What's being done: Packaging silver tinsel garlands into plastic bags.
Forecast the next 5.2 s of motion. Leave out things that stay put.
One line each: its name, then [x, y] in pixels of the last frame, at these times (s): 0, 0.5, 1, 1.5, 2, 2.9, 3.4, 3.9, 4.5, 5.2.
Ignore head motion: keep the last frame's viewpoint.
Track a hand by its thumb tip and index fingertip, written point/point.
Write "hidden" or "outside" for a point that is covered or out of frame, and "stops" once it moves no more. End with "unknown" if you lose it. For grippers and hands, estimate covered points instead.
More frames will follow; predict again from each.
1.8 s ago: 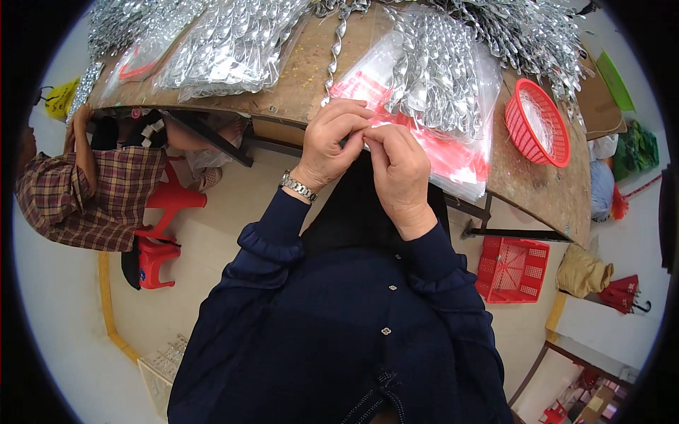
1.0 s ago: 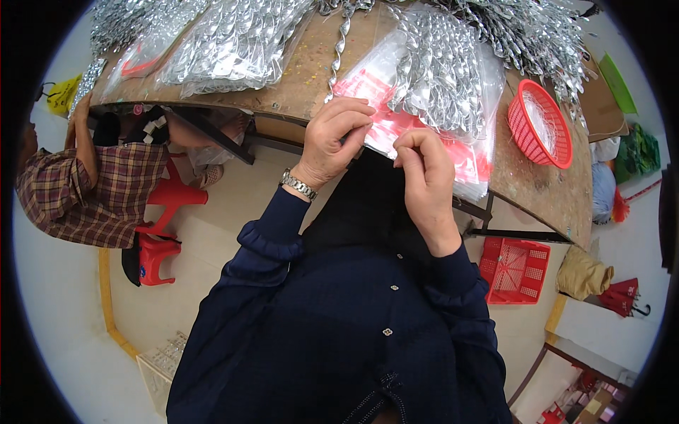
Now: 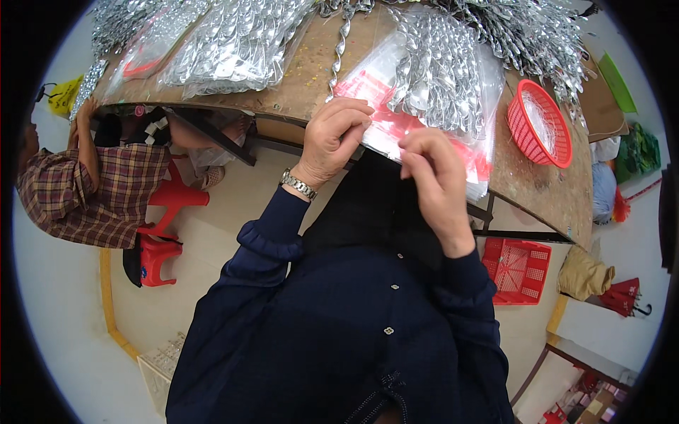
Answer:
thin red adhesive backing strip: [430, 161] [537, 208] [507, 254] hidden hidden hidden hidden hidden hidden hidden
left hand: [363, 125]/[365, 120] [359, 123]/[361, 118] [368, 127]/[369, 117] [369, 124]/[371, 119] [367, 121]/[368, 116] [362, 105]/[364, 106] [360, 106]/[362, 107] [357, 99]/[365, 106] [357, 92]/[359, 100] [363, 95]/[353, 102]
right hand: [408, 154]/[410, 158] [588, 260]/[584, 262] [498, 269]/[502, 266] [495, 173]/[498, 154] [485, 156]/[484, 149] [484, 162]/[480, 140] [481, 150]/[481, 145] [485, 144]/[478, 147] [480, 136]/[474, 143] [475, 137]/[477, 144]

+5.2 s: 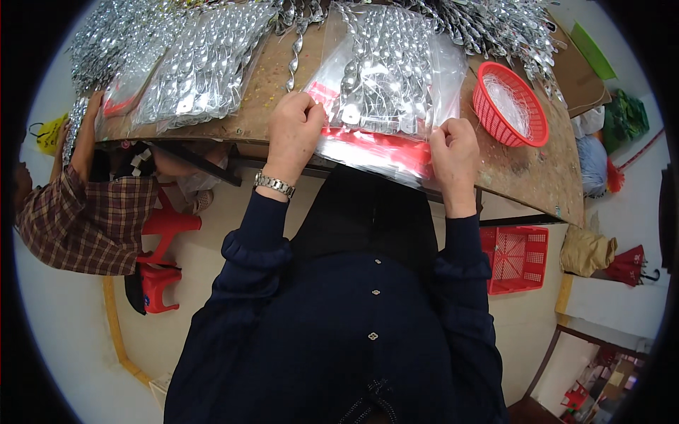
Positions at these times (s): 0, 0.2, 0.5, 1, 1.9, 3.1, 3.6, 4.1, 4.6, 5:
clear bag of silver spirals: [384, 70] [381, 68] [382, 68] [384, 66] [382, 67] [380, 50] [380, 50] [380, 50] [380, 50] [390, 56]
left hand: [319, 107]/[310, 115] [317, 107]/[312, 114] [319, 105]/[315, 110] [320, 104]/[314, 108] [311, 104]/[308, 104] [371, 147]/[367, 94] [376, 144]/[377, 87] [377, 138]/[379, 85] [388, 71]/[393, 57] [385, 74]/[388, 66]
right hand: [439, 129]/[442, 137] [438, 127]/[441, 134] [435, 125]/[444, 130] [444, 122]/[449, 122] [401, 150]/[435, 117] [358, 145]/[380, 96] [360, 141]/[383, 92] [384, 114]/[398, 81] [378, 115]/[395, 80] [396, 96]/[415, 70]

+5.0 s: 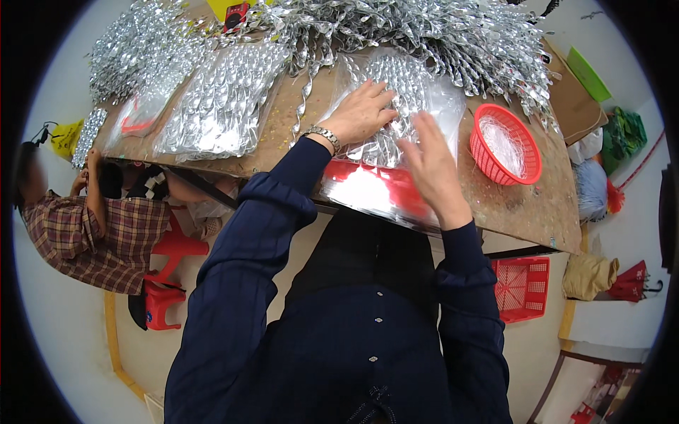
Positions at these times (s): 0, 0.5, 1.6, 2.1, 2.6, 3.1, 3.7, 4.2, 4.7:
clear bag of silver spirals: [395, 106] [388, 108] [369, 173] [368, 171] [303, 143] [314, 165] [316, 172] [287, 148] [188, 87]
left hand: [390, 120]/[393, 111] [398, 116]/[397, 92] [295, 152]/[328, 143] [309, 157]/[335, 146] [257, 148]/[280, 137] [256, 175]/[285, 155] [262, 199]/[287, 173] [228, 183]/[265, 156] [183, 97]/[199, 81]
right hand: [399, 143]/[417, 117] [420, 113]/[415, 117] [462, 203]/[433, 163] [467, 154]/[442, 141] [437, 148]/[408, 134] [445, 146]/[414, 129] [448, 140]/[425, 137] [463, 138]/[411, 125] [397, 172]/[365, 175]

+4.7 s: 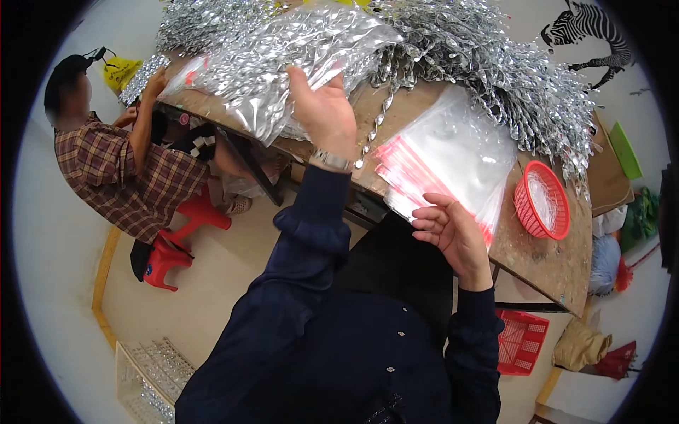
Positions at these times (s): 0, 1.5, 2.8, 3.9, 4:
clear bag of silver spirals: [292, 61] [308, 76] stops
single silver spiral strand: [380, 119] [388, 105] [478, 212] [557, 251] [557, 251]
left hand: [287, 69]/[297, 61] [372, 132]/[366, 125] [452, 248]/[463, 220] [511, 195]/[513, 193] [508, 193]/[510, 191]
right hand: [456, 200]/[426, 195] [437, 241]/[422, 232] [470, 232]/[463, 232] [550, 264]/[544, 269] [549, 263]/[544, 269]

